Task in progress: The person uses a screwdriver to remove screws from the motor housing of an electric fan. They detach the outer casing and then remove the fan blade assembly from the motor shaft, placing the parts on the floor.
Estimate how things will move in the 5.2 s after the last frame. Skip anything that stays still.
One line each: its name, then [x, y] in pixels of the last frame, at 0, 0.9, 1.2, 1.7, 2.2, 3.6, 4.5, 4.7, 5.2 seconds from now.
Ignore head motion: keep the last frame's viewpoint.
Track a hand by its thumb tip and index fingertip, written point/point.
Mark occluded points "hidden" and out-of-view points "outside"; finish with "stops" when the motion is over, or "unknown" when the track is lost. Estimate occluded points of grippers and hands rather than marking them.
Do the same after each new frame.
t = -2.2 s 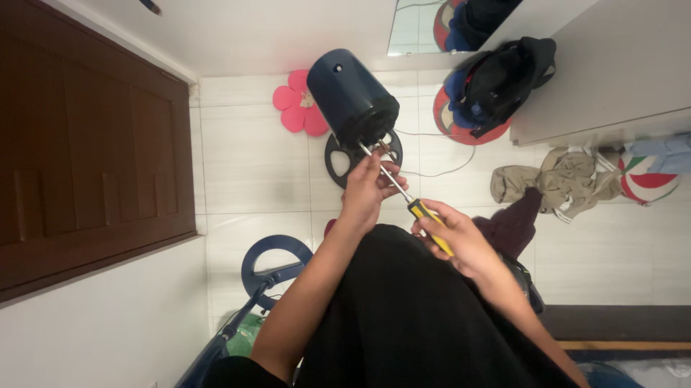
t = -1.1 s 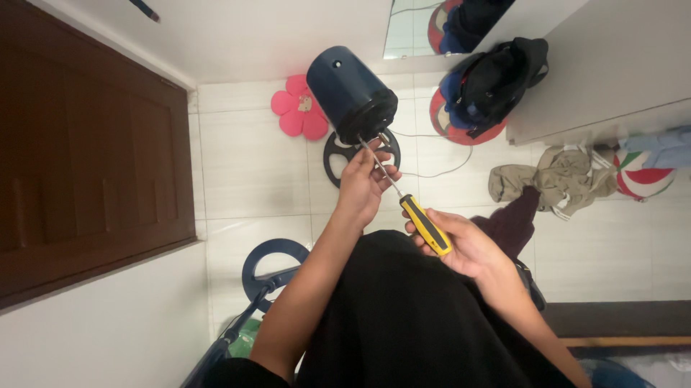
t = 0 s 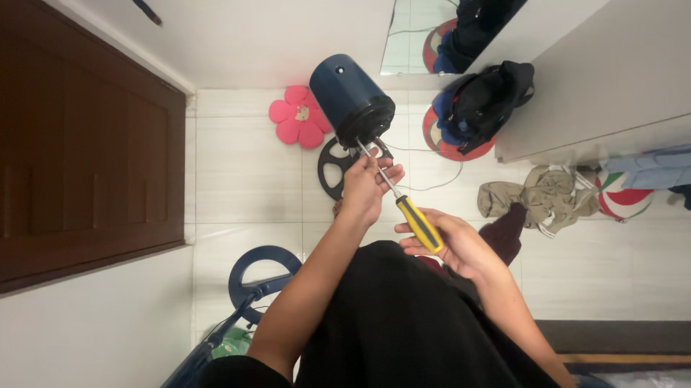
left hand: [372, 158]/[379, 152] [365, 156]/[379, 149] [363, 151]/[376, 145] [356, 142]/[374, 143] [379, 157]/[384, 159] [368, 152]/[384, 151] stops
right hand: [432, 213]/[409, 210] [424, 230]/[414, 217] [441, 217]/[409, 232] [437, 223]/[406, 232] [407, 230]/[410, 215] [428, 225]/[408, 233] [432, 225]/[397, 241] [424, 225]/[407, 237] [420, 226]/[401, 231]

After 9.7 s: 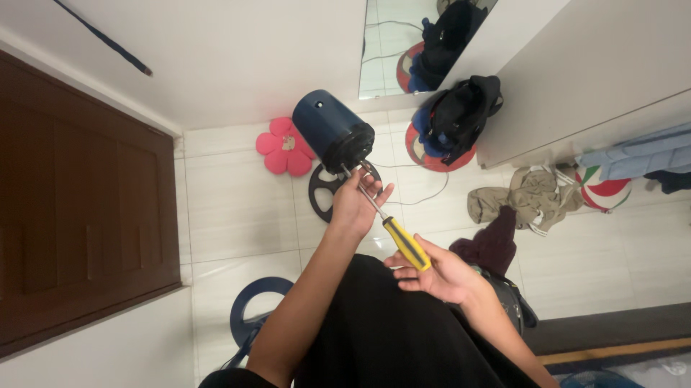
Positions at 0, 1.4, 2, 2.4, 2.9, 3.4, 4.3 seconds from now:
yellow and black screwdriver: [387, 220] [387, 224] [388, 224] [387, 227] [392, 232] [437, 260] [359, 365]
left hand: [355, 170]/[365, 172] [350, 168]/[367, 169] [348, 168]/[366, 168] [350, 169]/[369, 168] [339, 173]/[356, 174] [328, 191]/[338, 191] [338, 360]/[337, 352]
right hand: [420, 234]/[392, 250] [412, 235]/[392, 243] [416, 234]/[390, 241] [410, 241]/[393, 243] [416, 244]/[397, 246] [459, 277]/[442, 268] [390, 368]/[365, 370]

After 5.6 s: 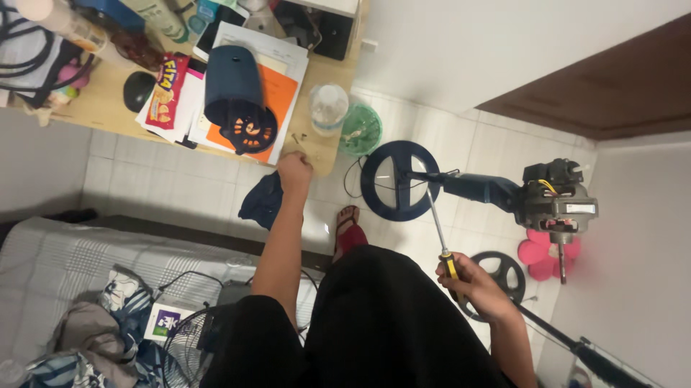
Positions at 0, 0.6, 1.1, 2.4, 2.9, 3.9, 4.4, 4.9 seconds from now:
yellow and black screwdriver: [446, 252] [449, 250] [550, 314] outside outside outside outside outside
small metal screw: [298, 152] [293, 133] hidden hidden hidden hidden hidden hidden
left hand: [304, 160]/[304, 153] [300, 158]/[298, 149] [536, 257]/[536, 244] outside outside outside outside outside
right hand: [445, 282]/[440, 263] [446, 281]/[443, 263] [523, 338]/[532, 312] outside outside outside outside outside

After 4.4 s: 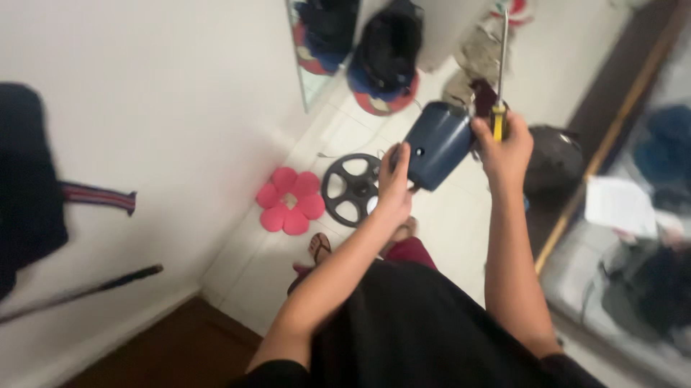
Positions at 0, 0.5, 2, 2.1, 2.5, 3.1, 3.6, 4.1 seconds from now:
yellow and black screwdriver: [500, 99] [498, 122] [389, 237] [381, 232] [384, 215] [403, 207] [414, 227] [400, 252]
navy fan motor head with housing: [437, 145] [429, 155] hidden hidden [455, 141] [466, 134] [466, 144] [453, 176]
right hand: [476, 124]/[489, 122] [471, 137]/[484, 134] [375, 249]/[391, 236] [366, 242]/[385, 230] [367, 227]/[387, 216] [387, 220]/[405, 207] [398, 238]/[417, 225] [380, 258]/[402, 251]

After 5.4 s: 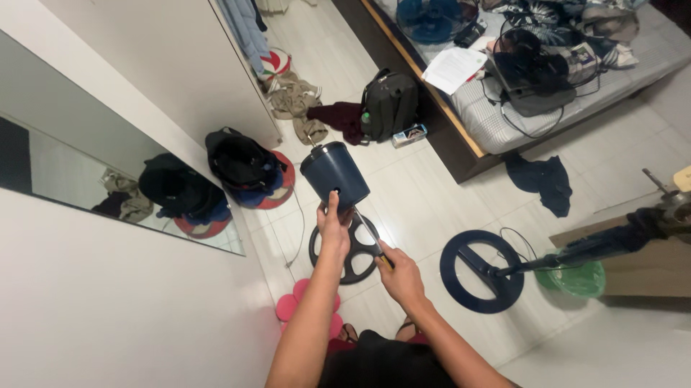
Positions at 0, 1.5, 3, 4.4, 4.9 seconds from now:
yellow and black screwdriver: [377, 240] [380, 258] [378, 247] [387, 248] [384, 251]
left hand: [332, 195]/[331, 196] [335, 199]/[332, 197] [325, 212]/[335, 207] [356, 217]/[361, 213] [347, 218]/[346, 219]
right hand: [376, 260]/[379, 241] [382, 253]/[374, 251] [377, 254]/[377, 248] [394, 262]/[388, 255] [399, 257]/[387, 262]

